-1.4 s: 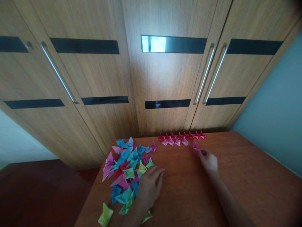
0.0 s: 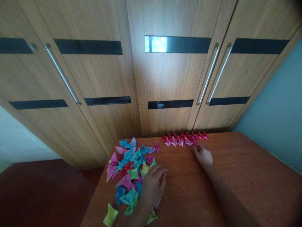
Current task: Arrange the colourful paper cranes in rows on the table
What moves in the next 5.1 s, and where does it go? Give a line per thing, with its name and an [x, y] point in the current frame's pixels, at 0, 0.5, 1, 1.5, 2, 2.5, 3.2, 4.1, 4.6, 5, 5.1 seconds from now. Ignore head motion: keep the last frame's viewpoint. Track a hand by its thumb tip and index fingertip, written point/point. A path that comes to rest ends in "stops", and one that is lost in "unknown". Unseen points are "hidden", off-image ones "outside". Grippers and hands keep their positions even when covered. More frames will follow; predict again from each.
magenta paper crane: [150, 160] [150, 160] [150, 160] [150, 160] [152, 158] [176, 173] [175, 172] [201, 144] stops
left hand: [163, 174]/[168, 172] [163, 175]/[169, 172] [161, 173]/[166, 170] [147, 159]/[150, 156] [146, 158]/[149, 159] [168, 176]/[174, 173] [166, 177]/[171, 169] [169, 182]/[176, 176] [169, 183]/[177, 176] stops
right hand: [194, 146]/[195, 147] [192, 147]/[192, 147] [191, 149]/[191, 149] [187, 160]/[185, 161] [187, 161]/[185, 161] [186, 163]/[183, 164] [182, 171]/[180, 172] [203, 146]/[205, 147] [201, 145]/[203, 146] [201, 150]/[202, 151] [200, 154]/[199, 155]

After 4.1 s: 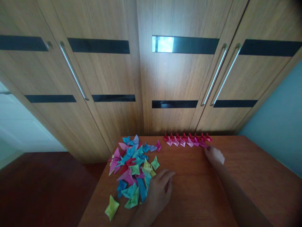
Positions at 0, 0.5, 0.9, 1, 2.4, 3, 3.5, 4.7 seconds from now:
magenta paper crane: [141, 176] [141, 176] [141, 176] [141, 176] hidden [147, 176] [160, 163] [171, 169]
left hand: [169, 180]/[177, 174] [170, 181]/[177, 175] [170, 182]/[178, 176] [170, 182]/[178, 176] [143, 175]/[146, 171] [144, 174]/[146, 171] [153, 160]/[152, 161] [164, 170]/[167, 169]
right hand: [205, 148]/[207, 149] [203, 146]/[205, 148] [203, 151]/[204, 152] [201, 155]/[201, 156] [188, 168]/[185, 169] [188, 168]/[185, 169] [186, 167]/[183, 165] [178, 171]/[172, 169]

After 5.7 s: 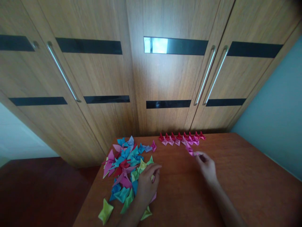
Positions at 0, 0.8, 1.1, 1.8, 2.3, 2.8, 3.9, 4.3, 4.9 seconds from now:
magenta paper crane: [190, 150] [203, 142] stops
magenta paper crane: [154, 146] [154, 146] [154, 146] [154, 146] [155, 145] [168, 169] [214, 141] [209, 141] [209, 141]
left hand: [157, 171]/[162, 167] [159, 175]/[166, 172] [160, 174]/[166, 171] [151, 155]/[152, 153] [154, 149]/[153, 150] [160, 168]/[167, 165] [161, 175]/[167, 170] stops
right hand: [196, 154]/[195, 154] [204, 144]/[206, 145] [202, 147]/[204, 149] [187, 163]/[186, 165] [187, 161]/[186, 163] [183, 164]/[182, 164] [216, 145]/[217, 146] [210, 144]/[213, 146] [210, 145]/[212, 146]

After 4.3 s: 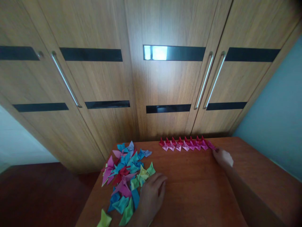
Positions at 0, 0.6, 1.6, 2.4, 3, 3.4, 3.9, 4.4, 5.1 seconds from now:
yellow paper crane: [104, 219] [104, 219] [104, 219] [104, 219] [105, 218] [124, 215] [146, 211] [144, 210] [143, 209]
yellow paper crane: [146, 226] [146, 226] [146, 226] [150, 206] [152, 200] stops
green paper crane: [127, 213] [127, 213] [128, 212] [142, 199] stops
turquoise paper crane: [121, 205] [121, 205] [122, 203] [128, 196] [128, 199] stops
left hand: [162, 184]/[168, 179] [162, 184]/[169, 180] outside/[133, 210] [139, 216]/[144, 199] [106, 226]/[106, 213] unknown
right hand: [213, 150]/[215, 151] [213, 151]/[215, 151] [193, 170]/[191, 171] [193, 170]/[192, 171] [193, 170]/[191, 170] [193, 170]/[191, 171] [182, 171]/[179, 172] [178, 174]/[175, 174] [178, 174]/[175, 174]

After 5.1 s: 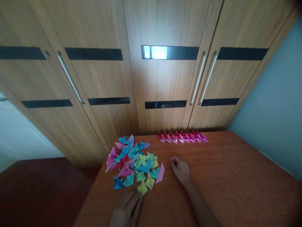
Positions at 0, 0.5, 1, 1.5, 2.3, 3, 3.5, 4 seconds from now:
yellow paper crane: [142, 188] [142, 188] [152, 164] [165, 144] [163, 143] stops
yellow paper crane: [150, 182] [150, 182] [150, 182] [150, 182] [150, 182] [150, 182] [151, 179] [159, 164]
left hand: [140, 202]/[142, 196] [139, 202]/[141, 197] [149, 174]/[151, 170] [165, 148]/[164, 150] [162, 146]/[161, 148] [150, 159]/[151, 158] [150, 188]/[153, 187] [153, 171]/[158, 169]

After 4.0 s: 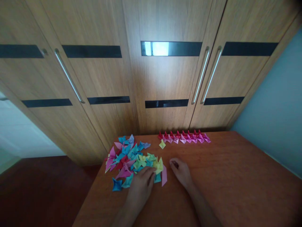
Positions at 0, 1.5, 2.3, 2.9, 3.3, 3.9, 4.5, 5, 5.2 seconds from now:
yellow paper crane: [159, 166] [170, 143] stops
yellow paper crane: [155, 163] [155, 163] [155, 163] [157, 167] [157, 167] [161, 158] [177, 143] stops
left hand: [153, 173]/[158, 170] [170, 146]/[170, 147] [153, 170]/[154, 167] [153, 171]/[154, 171] [152, 173]/[155, 174] [161, 164]/[161, 164] [176, 146]/[176, 147] unknown

